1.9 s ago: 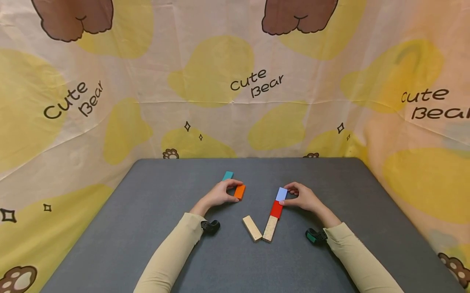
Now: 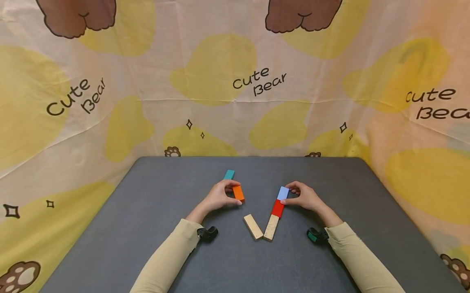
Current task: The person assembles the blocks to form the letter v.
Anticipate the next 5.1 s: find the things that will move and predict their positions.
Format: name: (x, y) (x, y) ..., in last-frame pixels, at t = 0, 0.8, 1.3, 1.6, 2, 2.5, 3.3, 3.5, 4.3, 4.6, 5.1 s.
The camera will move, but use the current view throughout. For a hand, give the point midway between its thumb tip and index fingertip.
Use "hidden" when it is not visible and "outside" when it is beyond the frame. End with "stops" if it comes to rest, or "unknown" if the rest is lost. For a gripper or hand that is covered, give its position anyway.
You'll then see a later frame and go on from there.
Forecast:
orange block: (239, 193) (238, 195) (239, 198) (239, 198) (240, 201) (241, 204) stops
left hand: (238, 194) (238, 196) (238, 199) (239, 199) (240, 201) (241, 205) stops

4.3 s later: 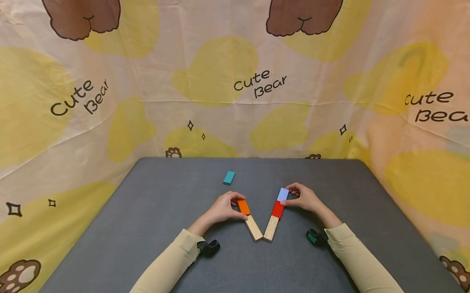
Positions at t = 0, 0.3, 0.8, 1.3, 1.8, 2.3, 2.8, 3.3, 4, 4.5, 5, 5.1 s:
left hand: (244, 209) (244, 208) (243, 208) (241, 207) (242, 208) (243, 208) (243, 207) (238, 192) (229, 178) stops

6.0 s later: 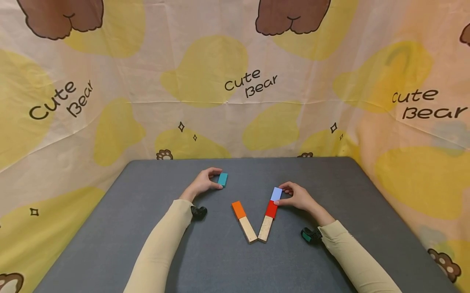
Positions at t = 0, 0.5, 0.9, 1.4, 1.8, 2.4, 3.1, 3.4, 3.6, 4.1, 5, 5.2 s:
teal block: (222, 179) (221, 181) (223, 182) (225, 182) (225, 184) (227, 187) (230, 188) (232, 188) (232, 189) (232, 191) stops
left hand: (220, 179) (220, 181) (221, 183) (223, 184) (223, 185) (226, 187) (229, 189) (231, 189) (231, 190) (231, 192) stops

